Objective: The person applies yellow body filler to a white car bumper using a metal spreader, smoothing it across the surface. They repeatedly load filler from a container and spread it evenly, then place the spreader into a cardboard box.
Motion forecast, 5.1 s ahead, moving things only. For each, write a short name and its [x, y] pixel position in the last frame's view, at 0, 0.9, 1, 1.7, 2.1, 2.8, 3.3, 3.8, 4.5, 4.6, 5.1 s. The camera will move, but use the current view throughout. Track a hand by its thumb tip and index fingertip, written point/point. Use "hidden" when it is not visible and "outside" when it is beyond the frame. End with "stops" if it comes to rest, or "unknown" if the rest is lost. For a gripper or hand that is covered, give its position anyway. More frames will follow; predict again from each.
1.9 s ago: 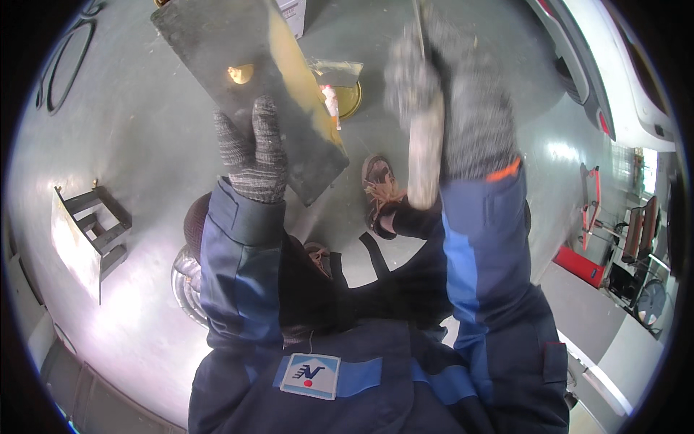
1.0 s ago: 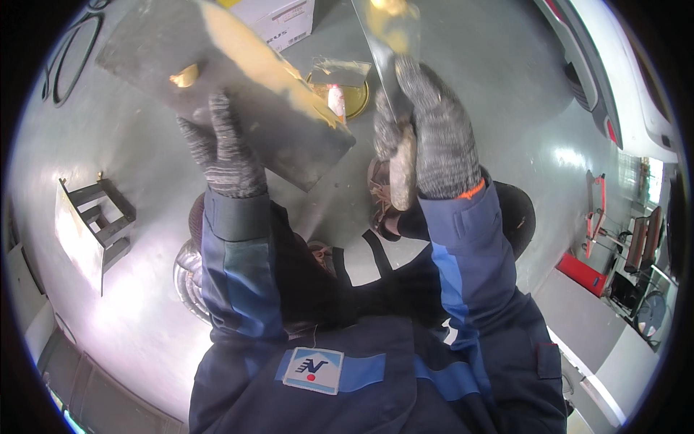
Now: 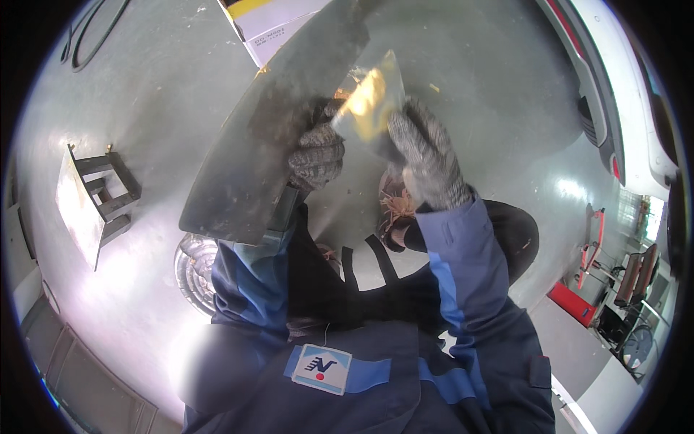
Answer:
large rectangular metal mixing board: [276, 119] [313, 94] [287, 82] [263, 62] [298, 79] [257, 72] [284, 138] [206, 242] [201, 259] stops
triangular putty knife with wooden handle: [371, 103] [410, 161] [403, 180] [368, 123] [493, 71] [373, 142] [565, 1] [519, 87] [350, 65] [338, 81] [191, 107]
small rectangular metal spreader: [374, 82] [374, 82] [374, 82] [374, 82] [374, 82] [374, 82] [374, 82] [374, 82] [390, 78] [392, 77] [404, 75]
left hand: [295, 96]/[329, 113] [262, 72]/[280, 64] [246, 71]/[254, 61] [289, 97]/[296, 88] [284, 87]/[281, 68] [263, 93]/[267, 83] [261, 143]/[259, 124] [189, 250]/[193, 248] [367, 148]/[370, 138] [361, 131]/[365, 130] [243, 147]/[260, 154]
right hand: [394, 122]/[383, 99] [405, 190]/[400, 153] [408, 191]/[402, 166] [382, 136]/[371, 143] [480, 51]/[456, 53] [384, 152]/[377, 162] [560, 48]/[537, 31] [515, 89]/[499, 98] [391, 101]/[376, 76] [391, 79]/[376, 71] [410, 78]/[412, 75]

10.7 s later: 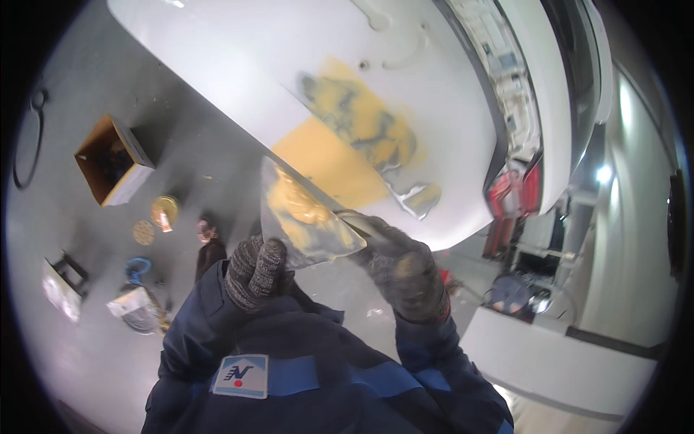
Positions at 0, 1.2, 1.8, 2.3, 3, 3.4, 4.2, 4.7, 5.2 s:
triangular putty knife with wooden handle: [304, 219] [201, 132] [227, 134] [276, 163] [253, 150] [284, 205] [258, 234] [252, 220] [261, 228]
small rectangular metal spreader: [363, 228] [382, 130] [420, 140] [399, 149] [411, 179] [381, 235] [357, 253] [407, 242] [452, 217]
left hand: [280, 272]/[275, 247] [179, 151]/[195, 188] [218, 169]/[217, 198] [249, 165]/[239, 214] [246, 172]/[232, 204] [259, 214]/[254, 232] [250, 250]/[260, 273] [237, 235]/[249, 262] [243, 243]/[254, 261]
right hand: [365, 265]/[363, 240] [332, 139]/[357, 108] [391, 160]/[421, 140] [359, 172]/[386, 142] [377, 177]/[409, 158] [377, 251]/[376, 225] [351, 264]/[360, 241] [384, 256]/[408, 233] [457, 243]/[456, 218]

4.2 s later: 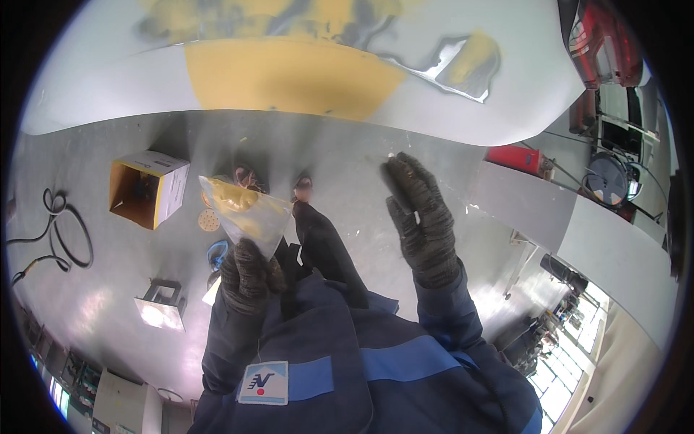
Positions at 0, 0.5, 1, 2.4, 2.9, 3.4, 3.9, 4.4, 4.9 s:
triangular putty knife with wooden handle: [247, 214] [239, 197] [256, 200] [224, 203] [228, 201] [226, 200] [219, 202] [209, 204] [199, 203]
small rectangular metal spreader: [397, 184] [469, 149] [534, 94] [408, 115] [403, 111] [397, 107] [385, 105] [370, 99] [358, 94]
left hand: [238, 243]/[272, 256] [222, 230]/[262, 244] [236, 232]/[268, 238] [208, 228]/[246, 246] [210, 227]/[248, 245] [209, 227]/[247, 245] [200, 227]/[239, 246] [189, 226]/[229, 247] [180, 225]/[218, 248]
right hand: [393, 201]/[394, 166] [440, 178]/[466, 133] [558, 153]/[542, 96] [430, 107]/[443, 88] [425, 105]/[436, 89] [422, 103]/[431, 89] [411, 102]/[422, 85] [397, 100]/[412, 80] [383, 94]/[398, 77]

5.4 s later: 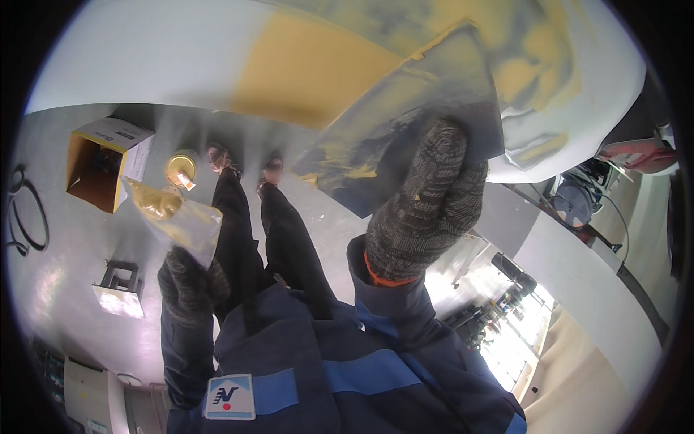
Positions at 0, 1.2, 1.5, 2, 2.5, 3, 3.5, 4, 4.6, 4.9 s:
triangular putty knife with wooden handle: [179, 220] [121, 220] [156, 280] [343, 302] [422, 311] [413, 306] [426, 290] [437, 311] [430, 314] [440, 343]
small rectangular metal spreader: [407, 125] [198, 329] [247, 330] [397, 275] [451, 297] [465, 285] [484, 315] [484, 310] [474, 304] [481, 340]
left hand: [162, 256]/[208, 270] [173, 290]/[146, 254] [193, 330]/[173, 291] [331, 356]/[314, 325] [387, 350]/[403, 337] [382, 348]/[386, 336] [379, 348]/[392, 329] [390, 354]/[407, 344] [394, 353]/[409, 333] [400, 371]/[421, 360]
right hand: [448, 139]/[468, 118] [230, 326]/[211, 297] [264, 329]/[241, 317] [405, 282]/[396, 265] [469, 305]/[448, 283] [485, 301]/[474, 266] [497, 335]/[498, 294] [481, 330]/[492, 296] [476, 314]/[481, 296] [465, 354]/[479, 339]

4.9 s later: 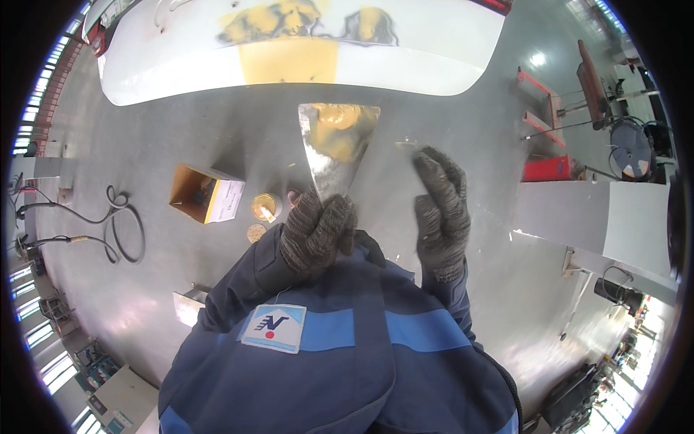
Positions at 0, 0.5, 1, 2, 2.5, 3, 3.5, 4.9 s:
triangular putty knife with wooden handle: [336, 141] [322, 122] [236, 128] [225, 115] [228, 112] [232, 117] [334, 144] [228, 78]
small rectangular metal spreader: [418, 157] [359, 152] [356, 133] [397, 26] [393, 27] [391, 58] [400, 83] [400, 40]
left hand: [336, 223]/[345, 190] [340, 209]/[346, 172] [274, 187]/[280, 178] [251, 142]/[254, 131] [256, 136]/[262, 138] [261, 139]/[266, 144] [290, 171]/[293, 175] [245, 118]/[251, 120]
right hand: [420, 197]/[422, 162] [341, 191]/[348, 147] [357, 159]/[351, 123] [376, 43]/[373, 16] [372, 46]/[369, 19] [365, 77]/[368, 49] [425, 105]/[403, 73] [381, 60]/[387, 35]

